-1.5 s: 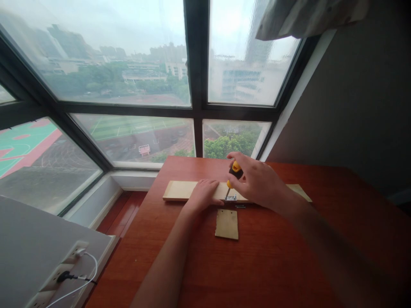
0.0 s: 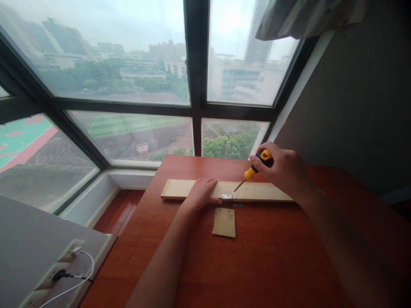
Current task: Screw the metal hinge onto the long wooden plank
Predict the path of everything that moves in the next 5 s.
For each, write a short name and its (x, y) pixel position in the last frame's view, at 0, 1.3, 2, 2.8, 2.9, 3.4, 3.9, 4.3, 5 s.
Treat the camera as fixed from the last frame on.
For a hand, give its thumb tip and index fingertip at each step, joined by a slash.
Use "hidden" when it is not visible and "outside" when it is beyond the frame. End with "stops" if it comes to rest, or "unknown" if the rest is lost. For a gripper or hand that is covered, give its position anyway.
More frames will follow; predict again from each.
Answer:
yellow and black screwdriver: (254, 169) (249, 175) (245, 174) stops
right hand: (251, 159)/(257, 154) (246, 167)/(255, 164) (246, 168)/(241, 156) (243, 163)/(240, 147) (243, 164)/(238, 147) (241, 164)/(239, 149) (240, 163)/(242, 152) (241, 164)/(241, 152) (242, 166)/(239, 153)

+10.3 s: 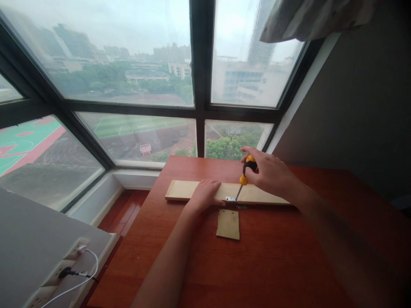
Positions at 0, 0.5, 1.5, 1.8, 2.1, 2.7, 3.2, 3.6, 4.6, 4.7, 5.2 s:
right hand: (247, 167)/(242, 150) (247, 168)/(242, 150) (244, 165)/(241, 153) (240, 165)/(244, 157) (246, 168)/(243, 152) (245, 164)/(244, 151) (247, 164)/(241, 150) (241, 161)/(246, 153) (246, 167)/(243, 153) (246, 166)/(244, 153) (242, 163)/(248, 157)

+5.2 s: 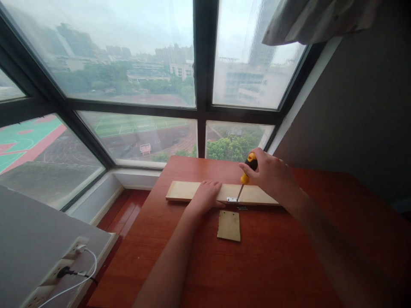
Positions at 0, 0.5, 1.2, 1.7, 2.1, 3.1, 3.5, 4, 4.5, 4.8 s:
right hand: (243, 164)/(250, 159) (244, 164)/(253, 157) (241, 165)/(247, 156) (243, 167)/(248, 153) (245, 168)/(245, 156) (248, 165)/(247, 152) (243, 165)/(248, 154) (244, 165)/(250, 154) (245, 164)/(248, 154) (244, 165)/(244, 151)

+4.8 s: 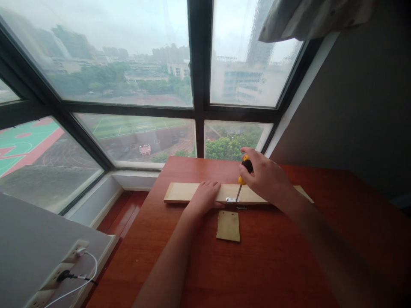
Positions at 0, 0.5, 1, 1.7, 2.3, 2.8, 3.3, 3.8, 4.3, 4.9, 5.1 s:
right hand: (242, 165)/(242, 151) (239, 164)/(243, 152) (241, 159)/(241, 149) (245, 165)/(242, 153) (241, 164)/(249, 158) (245, 166)/(245, 154) (241, 168)/(248, 160) (242, 168)/(246, 155) (239, 169)/(251, 163) (244, 172)/(245, 160) (242, 170)/(246, 161)

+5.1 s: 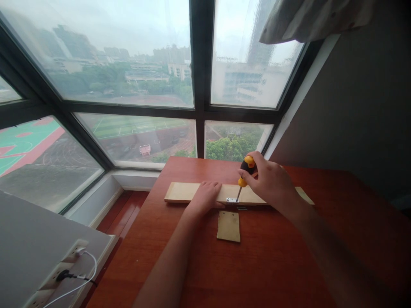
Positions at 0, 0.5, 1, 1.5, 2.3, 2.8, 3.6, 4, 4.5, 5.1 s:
right hand: (243, 170)/(247, 161) (239, 169)/(252, 162) (245, 168)/(245, 160) (240, 165)/(247, 158) (241, 164)/(249, 159) (242, 167)/(246, 155) (244, 164)/(246, 150) (243, 165)/(243, 152) (241, 166)/(249, 159) (243, 165)/(246, 151)

